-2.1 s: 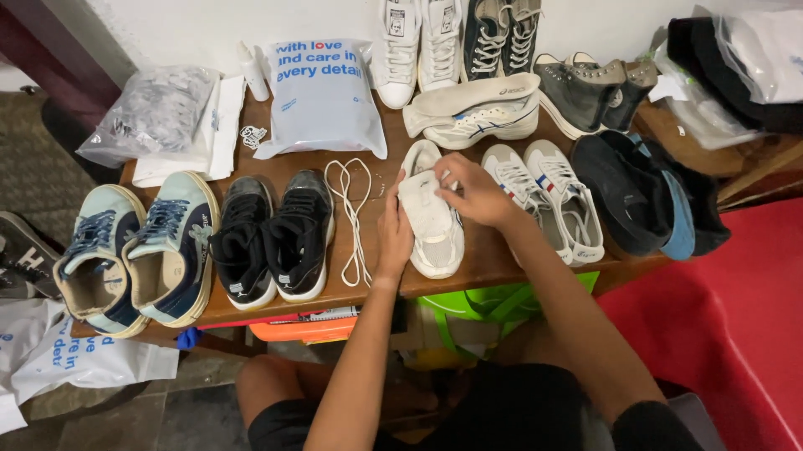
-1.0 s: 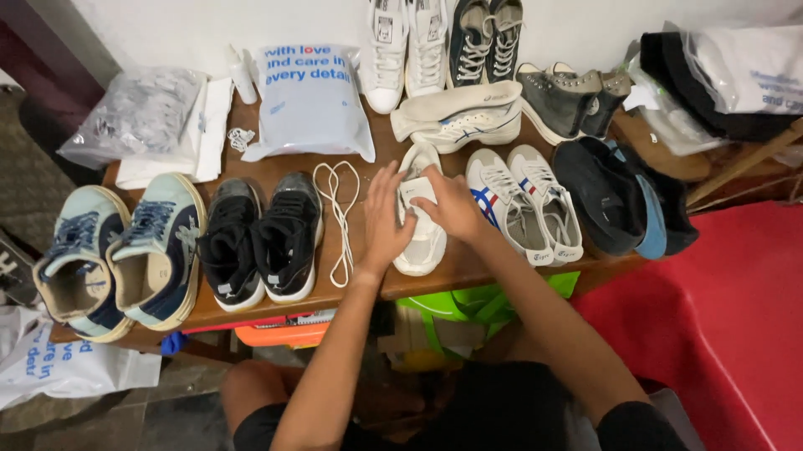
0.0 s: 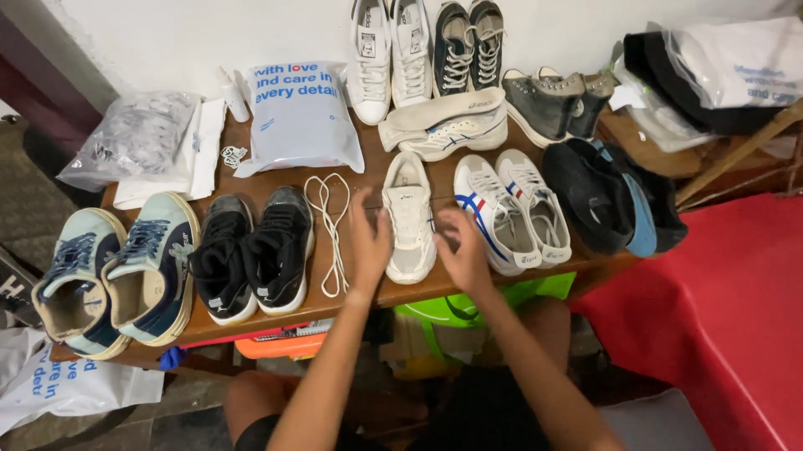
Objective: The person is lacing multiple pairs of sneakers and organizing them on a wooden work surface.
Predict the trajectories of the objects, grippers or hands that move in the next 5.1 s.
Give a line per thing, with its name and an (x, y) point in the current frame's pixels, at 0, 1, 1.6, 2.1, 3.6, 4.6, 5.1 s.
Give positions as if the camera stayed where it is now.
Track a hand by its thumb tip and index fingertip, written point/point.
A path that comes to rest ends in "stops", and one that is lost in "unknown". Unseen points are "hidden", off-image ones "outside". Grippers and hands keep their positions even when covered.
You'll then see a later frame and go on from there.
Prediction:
left hand: (388, 214)/(376, 189) (381, 248)/(392, 245) (382, 247)/(393, 243) (382, 244)/(390, 220) (376, 259)/(380, 237) (337, 295)/(352, 293) (357, 270)/(359, 269)
right hand: (431, 235)/(436, 213) (431, 245)/(423, 236) (435, 248)/(424, 218) (437, 252)/(421, 217) (452, 239)/(459, 214) (445, 241)/(447, 221) (446, 238)/(451, 221)

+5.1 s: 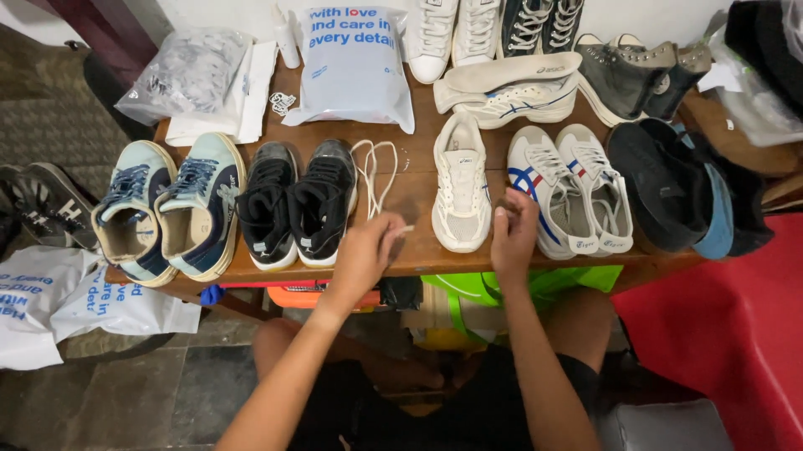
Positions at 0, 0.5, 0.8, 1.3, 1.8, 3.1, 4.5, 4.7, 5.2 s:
unlaced cream Asics sneaker: (460, 184) (460, 184) (460, 184) (460, 184) (460, 184) (460, 184) (469, 167) stops
white shoelace: (375, 194) (382, 168) (469, 148) (528, 114) (471, 83) (338, 183) (345, 186) stops
left hand: (403, 234)/(404, 233) (423, 192)/(416, 178) (414, 214)/(423, 209) (354, 236)/(366, 236) (247, 148)/(249, 140) (431, 212)/(433, 209) (442, 213)/(444, 212) stops
right hand: (498, 212)/(506, 194) (426, 171)/(420, 163) (554, 60)/(539, 58) outside outside/(740, 2) (488, 214)/(488, 204) (465, 208)/(453, 207) stops

